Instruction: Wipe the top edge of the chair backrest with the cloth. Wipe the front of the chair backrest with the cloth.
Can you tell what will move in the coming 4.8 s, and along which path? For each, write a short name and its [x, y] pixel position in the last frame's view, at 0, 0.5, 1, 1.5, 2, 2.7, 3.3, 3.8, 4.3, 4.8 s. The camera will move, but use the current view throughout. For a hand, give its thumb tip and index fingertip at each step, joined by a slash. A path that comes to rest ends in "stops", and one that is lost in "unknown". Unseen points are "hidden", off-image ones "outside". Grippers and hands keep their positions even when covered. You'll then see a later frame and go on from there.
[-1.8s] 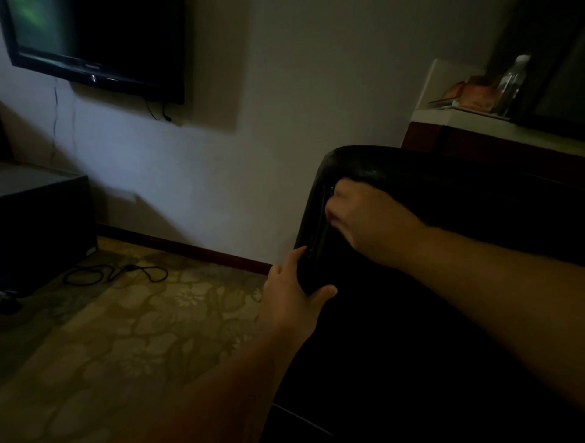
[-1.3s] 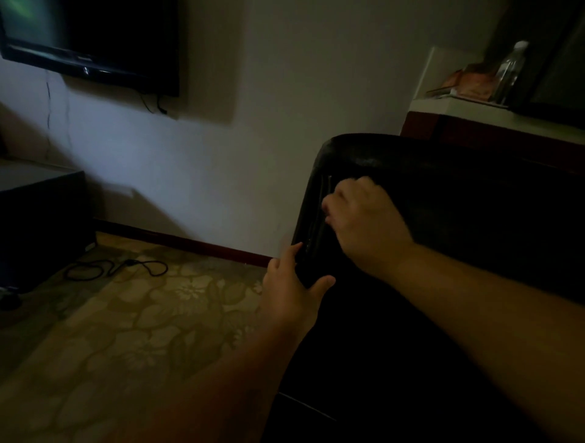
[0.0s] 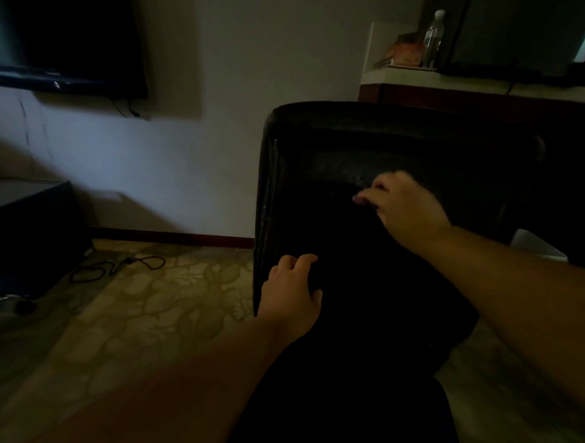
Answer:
black swivel chair: [370, 292] [353, 294] [362, 273] [357, 301] [347, 322] [371, 337] [417, 335] [420, 329] [413, 320] [416, 317]
small purple cloth: [359, 198] [311, 219] [330, 309] [362, 411] outside outside [460, 442] [485, 415] [478, 401] [514, 374]
left hand: [319, 287]/[314, 251] [284, 289]/[280, 258] [308, 326]/[306, 292] outside/[335, 424] outside outside/[333, 433] outside outside outside outside
right hand: [367, 212]/[353, 194] [317, 230]/[307, 217] [336, 317]/[320, 300] [361, 426]/[356, 413] outside outside [479, 439]/[476, 431] [508, 430]/[490, 410] [495, 417]/[492, 404] [534, 375]/[544, 382]

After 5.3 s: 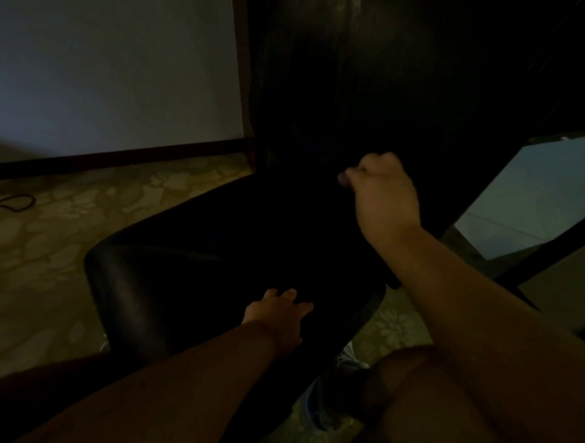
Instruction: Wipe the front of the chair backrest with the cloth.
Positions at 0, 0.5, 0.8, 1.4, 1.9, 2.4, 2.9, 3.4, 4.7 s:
black swivel chair: [306, 178] [309, 192] [326, 202] [359, 243] [321, 250] [346, 236] [279, 219] [253, 205] [273, 175]
small purple cloth: [346, 178] [338, 281] [315, 297] [279, 345] [186, 419] outside outside [328, 345] outside
left hand: [299, 335]/[312, 297] [308, 352]/[303, 300] [293, 372]/[290, 305] [211, 375]/[236, 307] [184, 388]/[197, 331] [190, 382]/[211, 299] [43, 346]/[68, 298] [113, 313]/outside outside
right hand: [351, 182]/[352, 187] [345, 277]/[341, 270] [322, 292]/[315, 286] [290, 344]/[281, 332] [204, 421]/[174, 401] outside outside [331, 321]/[320, 333] outside

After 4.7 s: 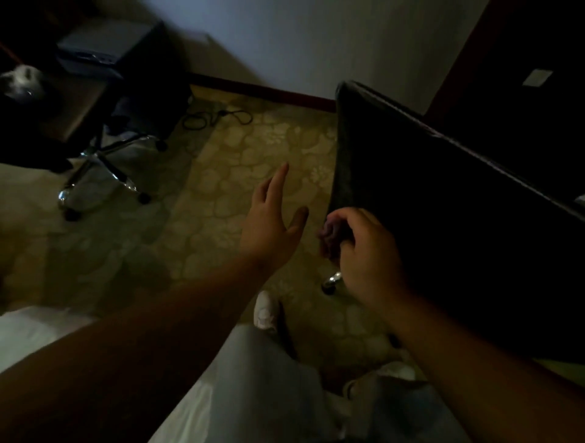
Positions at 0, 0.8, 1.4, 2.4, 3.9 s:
black swivel chair: [439, 233] [439, 233] [439, 233] [455, 260] [459, 262]
small purple cloth: [333, 236] outside outside outside outside
left hand: [305, 206]/[281, 159] [471, 365]/[501, 338] outside outside outside
right hand: [346, 238]/[326, 226] [556, 438]/outside outside outside outside

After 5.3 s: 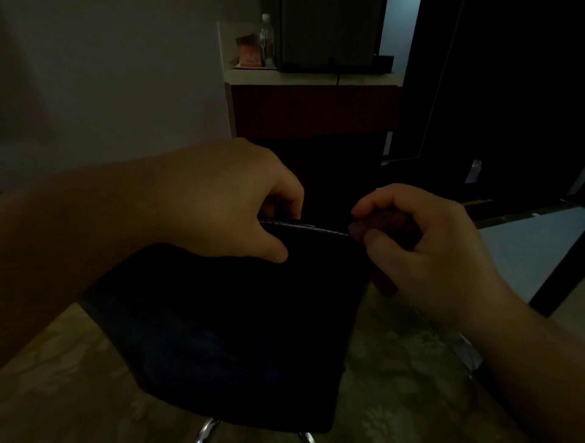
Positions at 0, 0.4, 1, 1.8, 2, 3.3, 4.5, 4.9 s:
black swivel chair: [233, 320] [232, 323] [227, 325] [219, 325] [217, 322] [220, 324] [211, 324] [213, 325]
small purple cloth: [386, 233] [391, 243] [378, 224] [368, 218] [365, 210] [364, 222] [350, 218] [332, 202]
left hand: [298, 263]/[304, 233] [302, 262]/[307, 233] [308, 255]/[310, 226] [298, 250]/[312, 209] [288, 247]/[293, 216] [295, 252]/[296, 220] [270, 250]/[271, 224] [270, 244]/[272, 222]
right hand: [358, 232]/[352, 221] [359, 240]/[354, 232] [352, 221]/[347, 222] [344, 213]/[335, 213] [342, 209]/[332, 202] [334, 223]/[335, 230] [333, 221]/[327, 225] [312, 213]/[310, 212]

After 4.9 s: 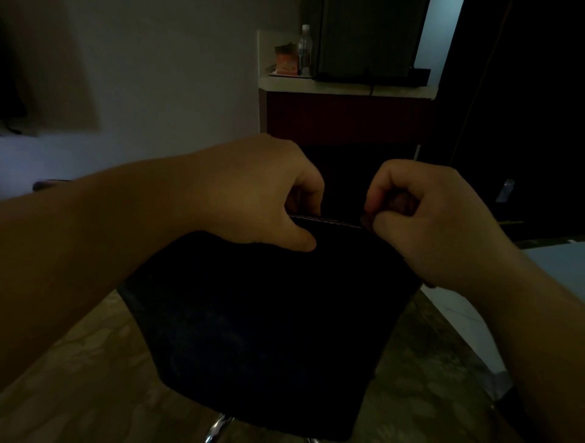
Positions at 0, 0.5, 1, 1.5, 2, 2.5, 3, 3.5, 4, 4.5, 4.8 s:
small purple cloth: [388, 210] [388, 209] [388, 203] [388, 203] [381, 206] [372, 209] [366, 212] [376, 210] [380, 204] [370, 206] [365, 194]
left hand: [326, 246]/[324, 225] [334, 245]/[326, 225] [341, 244]/[332, 221] [301, 246]/[323, 213] [298, 245]/[314, 215] [302, 245]/[316, 217] [309, 248]/[316, 220] [324, 244]/[328, 214] [299, 235]/[326, 208] [299, 237]/[322, 208] [302, 238]/[319, 210]
right hand: [365, 220]/[367, 218] [371, 222]/[363, 201] [363, 217]/[361, 199] [367, 215]/[365, 194] [366, 220]/[375, 215] [351, 217]/[369, 214] [345, 221]/[360, 219] [353, 219]/[367, 217] [362, 212]/[374, 213] [352, 215]/[367, 214] [347, 211]/[357, 209]

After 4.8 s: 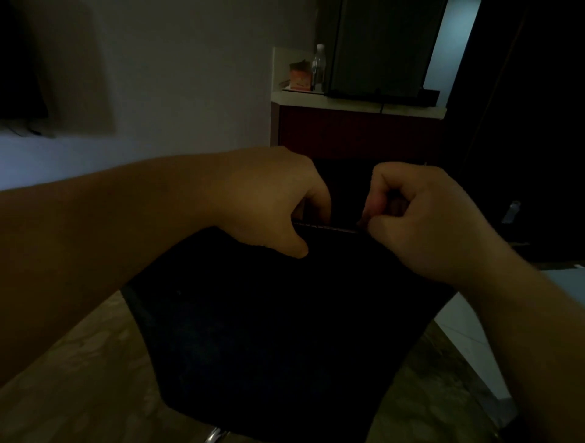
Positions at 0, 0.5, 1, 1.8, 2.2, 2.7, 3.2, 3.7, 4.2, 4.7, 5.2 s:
black swivel chair: [279, 324] [276, 327] [277, 326] [274, 326] [273, 325] [270, 324] [270, 327] [273, 333] stops
small purple cloth: [384, 210] [372, 208] [375, 219] [360, 223] [351, 211] [337, 205] [341, 211] [336, 205] [331, 205] [323, 212] [316, 210]
left hand: [319, 250]/[335, 223] [316, 248]/[332, 220] [309, 250]/[333, 212] [292, 249]/[319, 216] [295, 247]/[317, 210] [294, 247]/[308, 213] [283, 240]/[296, 209] [287, 241]/[293, 212] [278, 247]/[288, 215] [267, 241]/[280, 208] [272, 244]/[265, 215]
right hand: [364, 226]/[376, 224] [353, 221]/[362, 218] [353, 228]/[374, 224] [344, 234]/[358, 228] [330, 226]/[342, 221] [319, 218]/[327, 215] [326, 225]/[336, 221] [318, 220]/[321, 216] [309, 221]/[318, 218] [308, 229]/[312, 223] [302, 225]/[307, 221]

